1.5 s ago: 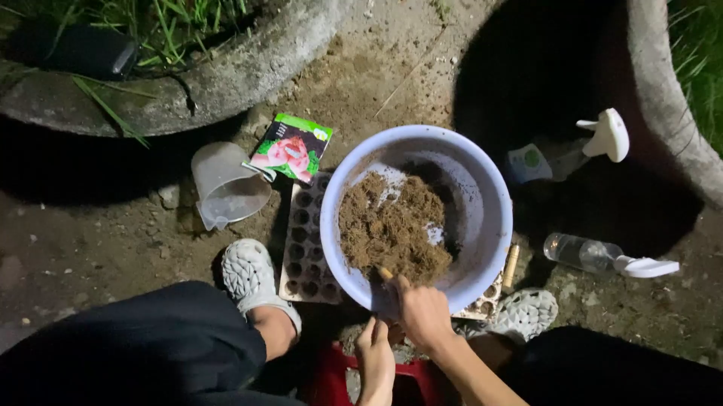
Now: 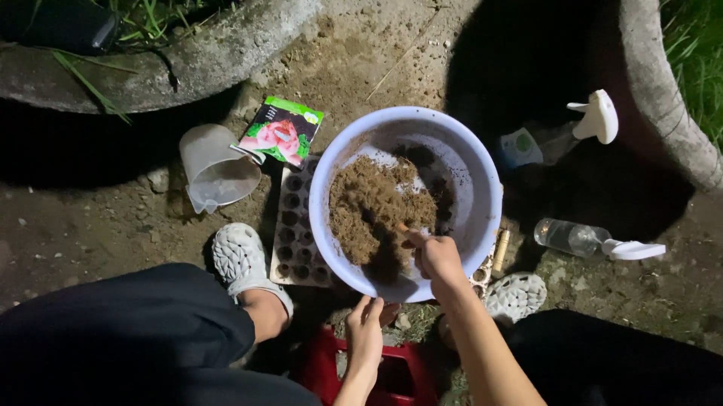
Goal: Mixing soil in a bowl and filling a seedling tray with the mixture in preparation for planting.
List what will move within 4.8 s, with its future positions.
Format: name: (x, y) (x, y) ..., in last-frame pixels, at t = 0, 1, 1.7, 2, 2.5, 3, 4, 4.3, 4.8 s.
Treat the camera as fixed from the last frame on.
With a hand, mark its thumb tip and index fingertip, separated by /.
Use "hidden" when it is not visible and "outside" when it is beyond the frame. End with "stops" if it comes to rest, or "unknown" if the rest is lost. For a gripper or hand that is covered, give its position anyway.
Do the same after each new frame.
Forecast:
small wooden-handled trowel: (401, 229) (417, 202) (376, 227) (422, 194) (401, 248) (413, 199) (404, 230) (423, 203) (435, 223)
left hand: (378, 300)/(373, 292) (380, 299)/(373, 293) (375, 300)/(376, 296) (375, 294)/(363, 301) (378, 322)/(379, 306) (374, 300)/(370, 297) (379, 299)/(367, 292) (378, 299)/(368, 302) (379, 299)/(365, 295)
right hand: (411, 230)/(400, 243) (440, 214)/(434, 204) (401, 242)/(406, 247) (434, 205)/(444, 209) (410, 257)/(418, 263) (423, 208)/(433, 229) (414, 239)/(418, 242) (432, 216)/(440, 229) (443, 232)/(456, 252)

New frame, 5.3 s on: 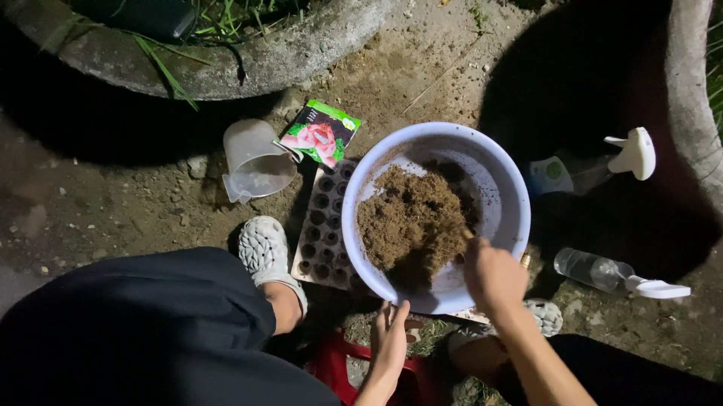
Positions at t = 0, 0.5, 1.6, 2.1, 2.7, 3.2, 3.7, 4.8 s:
small wooden-handled trowel: (467, 235) (450, 248) (474, 210) (443, 207) (402, 242) (412, 205) (436, 165) (436, 259)
left hand: (404, 303)/(388, 298) (403, 302)/(388, 299) (407, 305)/(388, 299) (407, 304)/(386, 302) (403, 316)/(407, 307) (402, 315)/(399, 311) (403, 303)/(411, 307) (401, 312)/(398, 308)
right hand: (475, 252)/(479, 265) (461, 256)/(463, 270) (479, 226)/(483, 222) (457, 209)/(455, 233) (432, 260)/(437, 273) (432, 228)/(428, 211) (443, 180)/(444, 181) (450, 272)/(470, 298)

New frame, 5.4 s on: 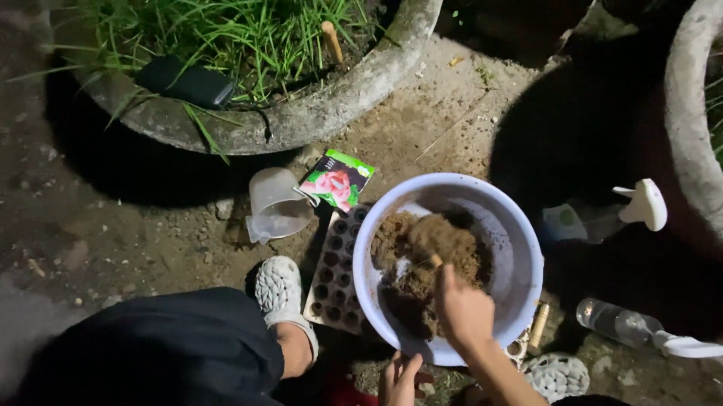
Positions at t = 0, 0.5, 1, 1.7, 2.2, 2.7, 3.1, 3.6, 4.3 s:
small wooden-handled trowel: (435, 258) (426, 280) (424, 260) (432, 249) (449, 226) (473, 225) (429, 244) (410, 225) (474, 262)
left hand: (419, 355)/(419, 347) (418, 361)/(399, 357) (415, 362)/(399, 356) (421, 359)/(399, 354) (399, 373)/(387, 360) outside/(277, 387) (298, 285)/(320, 289) (398, 357)/(382, 346) (413, 369)/(395, 343)
right hand: (437, 282)/(448, 269) (431, 299)/(436, 282) (430, 269)/(434, 282) (436, 260)/(440, 273) (451, 241)/(456, 252) (480, 240)/(483, 252) (446, 259)/(447, 252) (427, 254)/(428, 241) (473, 287)/(479, 287)

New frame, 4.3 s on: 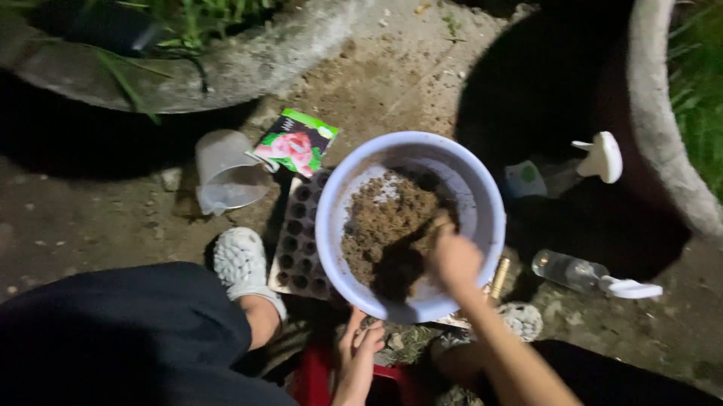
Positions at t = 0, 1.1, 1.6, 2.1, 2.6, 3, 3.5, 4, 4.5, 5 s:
small wooden-handled trowel: (441, 222) (417, 259) (401, 284) (409, 271) (418, 235) (389, 272) (399, 278) (423, 251) (391, 264) (437, 242)
left hand: (381, 330)/(363, 307) (383, 336)/(360, 309) (382, 340)/(357, 311) (390, 340)/(358, 312) (395, 345)/(355, 312) (391, 344)/(360, 314) (392, 343)/(356, 310) stops
right hand: (440, 248)/(446, 246) (423, 249)/(426, 276) (411, 284)/(406, 289) (426, 274)/(410, 281) (431, 246)/(413, 247) (418, 298)/(410, 283) (402, 290)/(402, 297) (434, 255)/(422, 264) (397, 272)/(396, 284) (442, 256)/(454, 283)

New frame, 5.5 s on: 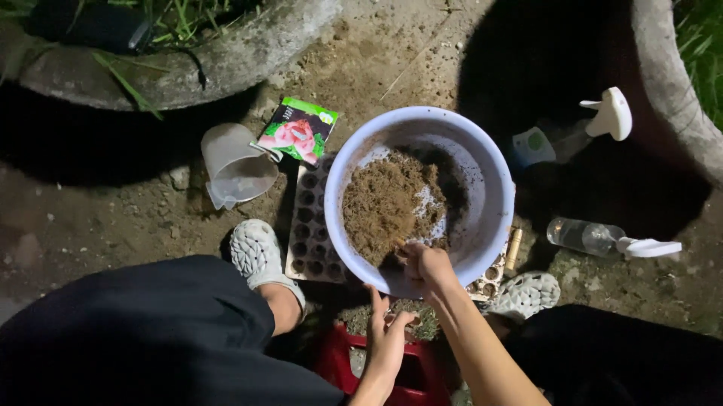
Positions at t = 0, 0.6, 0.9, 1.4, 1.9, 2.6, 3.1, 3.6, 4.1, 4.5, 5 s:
small wooden-handled trowel: (399, 245) (418, 176) (397, 233) (424, 250) (419, 234) (446, 204) (404, 245) (434, 224) (449, 213) (430, 173) (440, 221)
right hand: (415, 247)/(406, 247) (421, 183)/(420, 192) (402, 241)/(411, 249) (437, 263)/(441, 273) (439, 234)/(419, 238) (456, 206)/(464, 232) (411, 255)/(411, 266) (450, 230)/(445, 239) (467, 219)/(475, 236) (438, 189)/(433, 195) (448, 225)/(455, 240)

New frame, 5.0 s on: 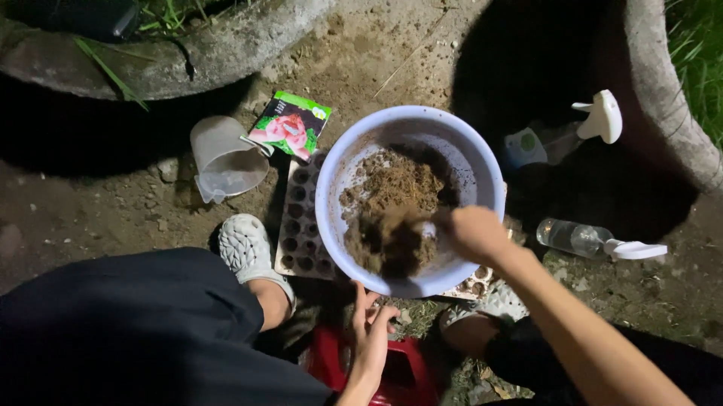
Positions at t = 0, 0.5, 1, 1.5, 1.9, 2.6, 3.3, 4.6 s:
small wooden-handled trowel: (430, 220) (399, 248) (423, 226) (395, 240) (425, 228) (376, 227) (370, 216) (436, 199)
right hand: (438, 224)/(445, 239) (401, 252)/(400, 265) (429, 223)/(429, 247) (400, 249)/(404, 255) (440, 230)/(425, 241) (394, 232)/(384, 220) (396, 209)/(379, 206) (466, 202)/(437, 197)

